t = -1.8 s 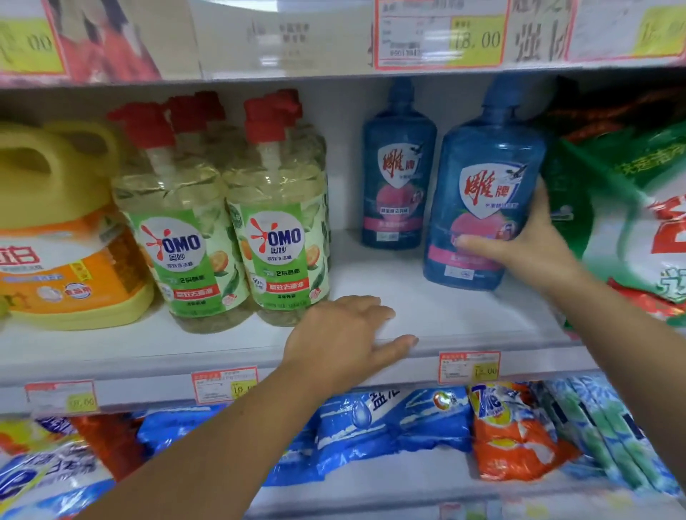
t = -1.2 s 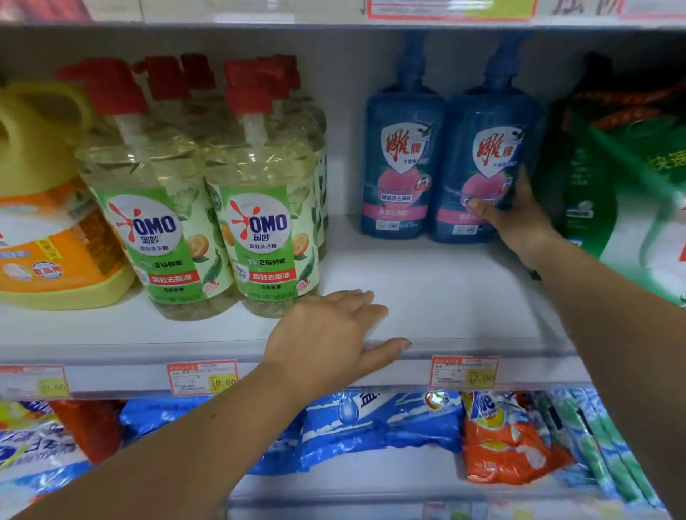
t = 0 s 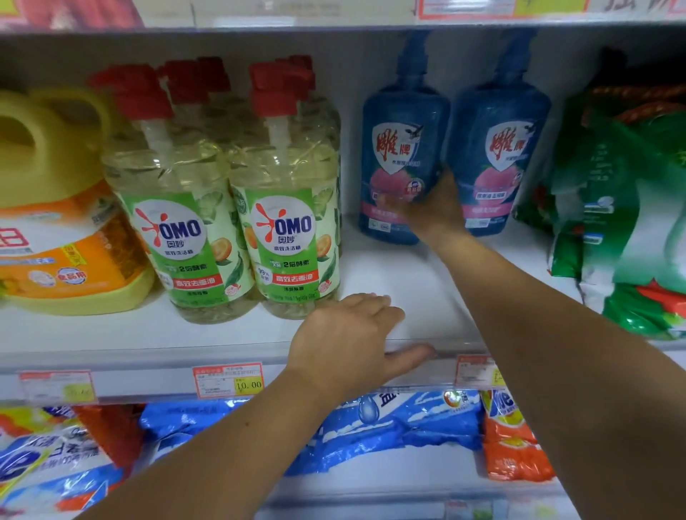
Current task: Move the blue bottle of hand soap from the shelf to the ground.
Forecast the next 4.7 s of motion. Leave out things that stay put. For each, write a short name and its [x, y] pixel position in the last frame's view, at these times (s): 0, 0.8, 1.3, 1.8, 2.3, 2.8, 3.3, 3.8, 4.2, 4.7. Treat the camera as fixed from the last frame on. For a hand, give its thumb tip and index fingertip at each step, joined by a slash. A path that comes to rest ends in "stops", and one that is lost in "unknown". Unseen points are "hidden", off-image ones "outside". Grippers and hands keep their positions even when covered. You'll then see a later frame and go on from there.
blue pump soap bottle: [402, 161] [494, 215] [305, 386] [323, 398] [337, 398] [301, 390] outside [296, 393] [308, 354] [425, 233]
left hand: [426, 343]/[389, 321] [422, 351]/[405, 297] outside/[275, 404] outside/[249, 405] outside/[140, 391] outside/[218, 459] outside/[274, 445] outside/[216, 371] outside/[228, 360] [420, 339]/[370, 252]
right hand: [374, 193]/[423, 159] [485, 230]/[532, 170] [297, 463]/[387, 267] [320, 407]/[373, 249] [358, 367]/[444, 264] [241, 454]/[502, 176] unknown

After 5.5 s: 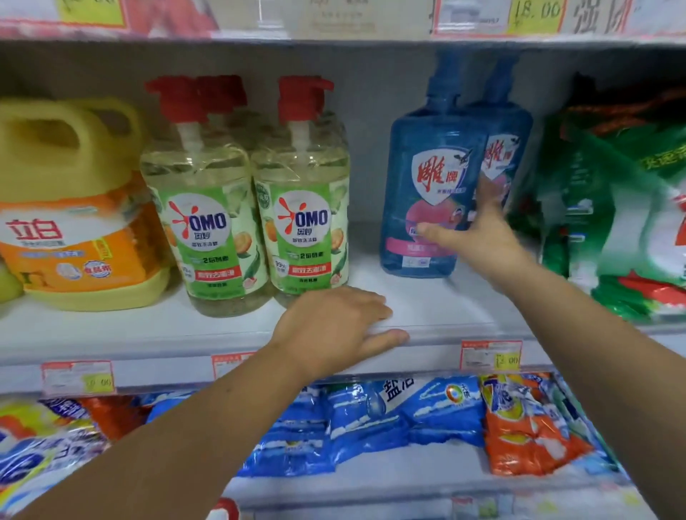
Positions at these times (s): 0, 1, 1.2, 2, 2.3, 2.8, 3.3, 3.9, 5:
blue pump soap bottle: [431, 188] [413, 167] [406, 177] [406, 177] [406, 177] [406, 177] [406, 177] [406, 177] hidden
blue pump soap bottle: outside outside outside outside outside [603, 312] [484, 226] [441, 197] [418, 189]
left hand: [412, 330]/[392, 316] [406, 329]/[380, 313] [405, 327]/[391, 298] outside outside/[485, 511] [544, 418]/[491, 292] [479, 302]/[433, 213] [451, 281]/[407, 223] outside/[381, 500]
right hand: [411, 223]/[452, 177] [411, 225]/[442, 204] [456, 232]/[470, 205] outside outside [635, 413]/[621, 224] [472, 293]/[476, 219] [439, 215]/[453, 184] outside/[483, 487]

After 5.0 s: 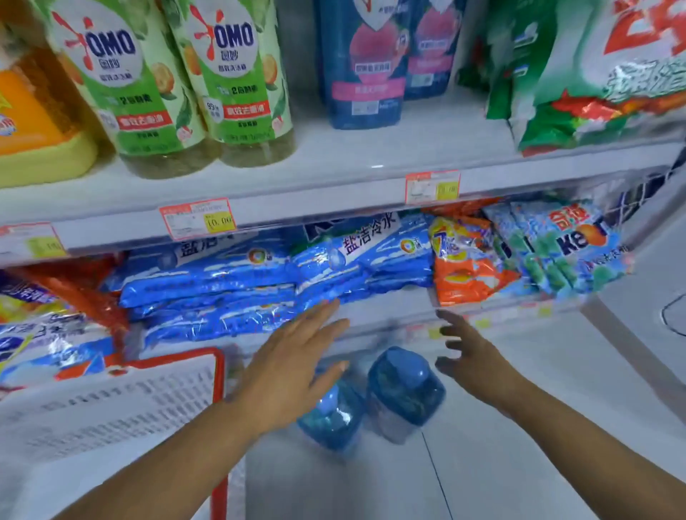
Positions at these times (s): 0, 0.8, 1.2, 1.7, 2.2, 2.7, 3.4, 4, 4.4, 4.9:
blue pump soap bottle: [403, 395] [457, 296] [560, 62] [508, 36] [496, 41] [477, 11] [457, 19] [445, 28] stops
blue pump soap bottle: [332, 416] [332, 416] [332, 416] [332, 416] [332, 416] [332, 416] [332, 416] [332, 416] [315, 423] [361, 327]
left hand: [344, 359]/[344, 325] [440, 361]/[437, 273] [521, 164]/[496, 52] [485, 114]/[452, 46] [427, 171]/[413, 127] [429, 170]/[418, 122] [427, 175]/[413, 130] [320, 330]/[330, 297] [313, 372]/[322, 357] [346, 409]/[336, 327]
right hand: [429, 363]/[429, 309] [501, 324]/[487, 223] [550, 161]/[540, 74] [506, 75]/[504, 20] [475, 94]/[493, 30] [469, 38]/outside [462, 27]/[481, 18] [384, 329]/[369, 288] [305, 449]/[323, 370] [385, 333]/[361, 228]

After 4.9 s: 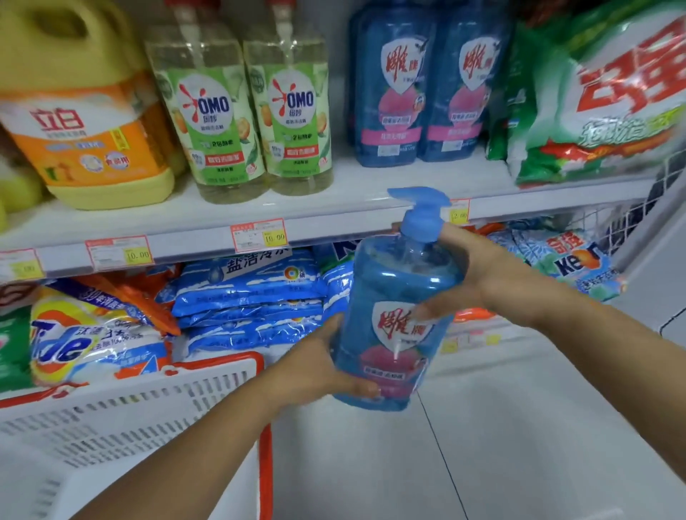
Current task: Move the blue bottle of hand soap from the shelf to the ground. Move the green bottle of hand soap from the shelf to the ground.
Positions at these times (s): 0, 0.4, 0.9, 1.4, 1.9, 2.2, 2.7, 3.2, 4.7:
blue pump soap bottle: [394, 319] [474, 105] [470, 92] [481, 93] [489, 89] [458, 99] [456, 98] [468, 92] [468, 92]
green OMO bottle with red pump: [292, 109] [292, 109] [292, 109] [292, 109] [292, 109] [292, 109] [292, 109] [292, 111] [338, 199]
left hand: [382, 391]/[369, 326] [445, 222]/[401, 157] [456, 170]/[425, 123] [438, 158]/[411, 95] [432, 141]/[427, 89] [425, 156]/[408, 116] [414, 147]/[402, 119] [290, 237]/[274, 207] [329, 289]/[297, 202]
right hand: [419, 317]/[398, 237] [439, 203]/[457, 124] [449, 141]/[466, 87] [466, 132]/[478, 95] [484, 112]/[488, 99] [453, 106]/[465, 70] [457, 105]/[493, 77] [254, 75]/[316, 5] [337, 155]/[356, 117]

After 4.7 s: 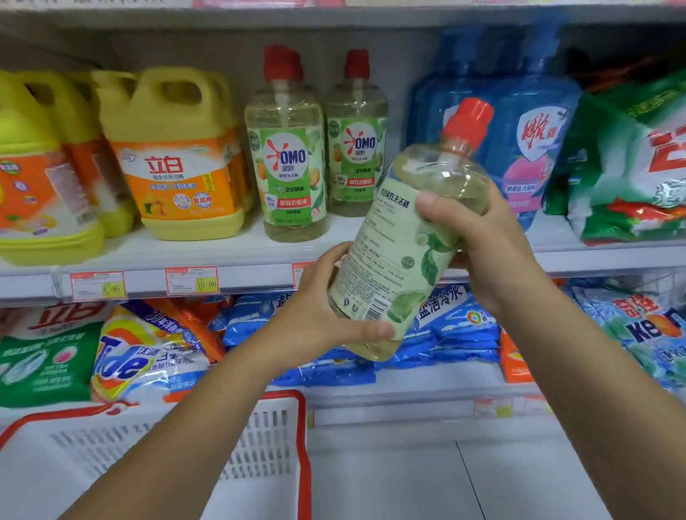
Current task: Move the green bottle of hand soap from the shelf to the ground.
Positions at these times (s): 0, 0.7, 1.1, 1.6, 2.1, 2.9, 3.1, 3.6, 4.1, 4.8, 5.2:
green OMO bottle with red pump: [407, 247] [413, 248] [415, 241] [399, 277] [378, 451] [369, 481] stops
green OMO bottle with red pump: [286, 161] [286, 161] [286, 161] [286, 161] [286, 161] [286, 161] [286, 161] [286, 165] [340, 177] [404, 305] [393, 308]
left hand: [395, 335]/[363, 247] [375, 318]/[384, 271] [418, 338]/[389, 240] [397, 373]/[363, 278] [321, 488]/[319, 408] [298, 304]/[279, 259] [291, 278]/[263, 236] [289, 282]/[267, 244] [303, 291]/[267, 215] [374, 401]/[371, 319] [377, 382]/[357, 303]
right hand: [415, 206]/[427, 171] [457, 186]/[442, 163] [452, 202]/[435, 179] [425, 255]/[421, 204] [378, 468]/[378, 400] [386, 316]/[367, 298] [304, 187]/[327, 144] [241, 137]/[292, 115] [345, 126]/[403, 81] [445, 234]/[420, 218] [413, 269]/[416, 223]

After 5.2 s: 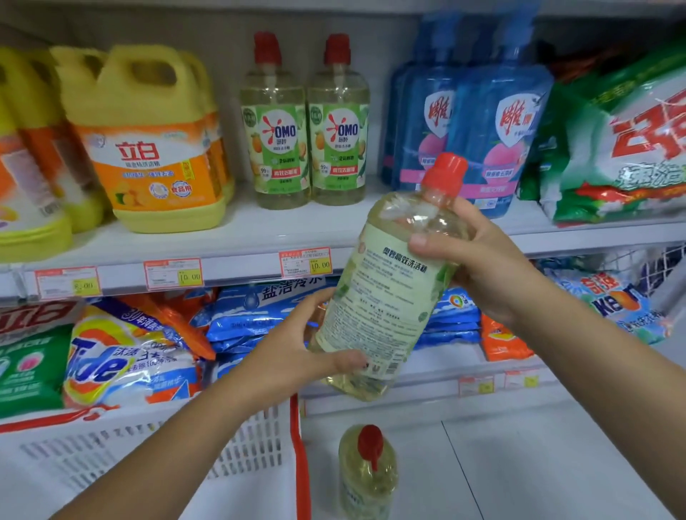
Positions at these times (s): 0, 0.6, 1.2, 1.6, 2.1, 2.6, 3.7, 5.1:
green OMO bottle with red pump: [388, 289] [377, 280] [394, 296] [435, 370] [428, 454] [436, 452] stops
green OMO bottle with red pump: [338, 134] [338, 134] [338, 134] [338, 134] [338, 134] [338, 134] [345, 150] [409, 211]
left hand: [375, 362]/[349, 289] [380, 377]/[343, 269] [391, 397]/[339, 287] [333, 440]/[326, 379] [322, 447]/[325, 402] [347, 279]/[338, 241] [333, 236]/[299, 193] [405, 307]/[369, 231]
right hand: [407, 249]/[406, 206] [379, 246]/[395, 194] [394, 277]/[402, 220] [425, 365]/[428, 311] [424, 474]/[425, 409] [441, 308]/[420, 288] [318, 169]/[365, 123] [436, 175]/[452, 144]

